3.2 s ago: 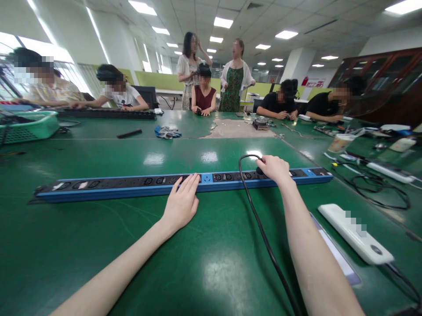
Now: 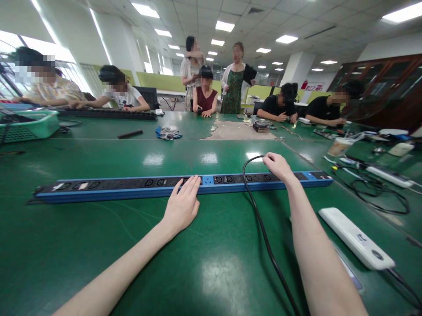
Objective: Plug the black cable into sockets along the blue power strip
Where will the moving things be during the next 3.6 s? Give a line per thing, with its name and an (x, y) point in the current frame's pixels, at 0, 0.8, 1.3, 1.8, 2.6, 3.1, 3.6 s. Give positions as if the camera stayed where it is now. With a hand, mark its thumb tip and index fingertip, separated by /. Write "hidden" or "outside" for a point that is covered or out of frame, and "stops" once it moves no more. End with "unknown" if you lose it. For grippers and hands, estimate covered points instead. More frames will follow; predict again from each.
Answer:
black power cable with plug: (258, 213) (303, 215) (307, 224) (298, 248) (310, 221) (310, 217) (309, 208)
right hand: (263, 159)/(265, 164) (281, 172)/(277, 174) (283, 173)/(285, 169) (279, 173)/(279, 169) (280, 178)/(281, 172) (280, 178)/(281, 173) (279, 176)/(288, 177)

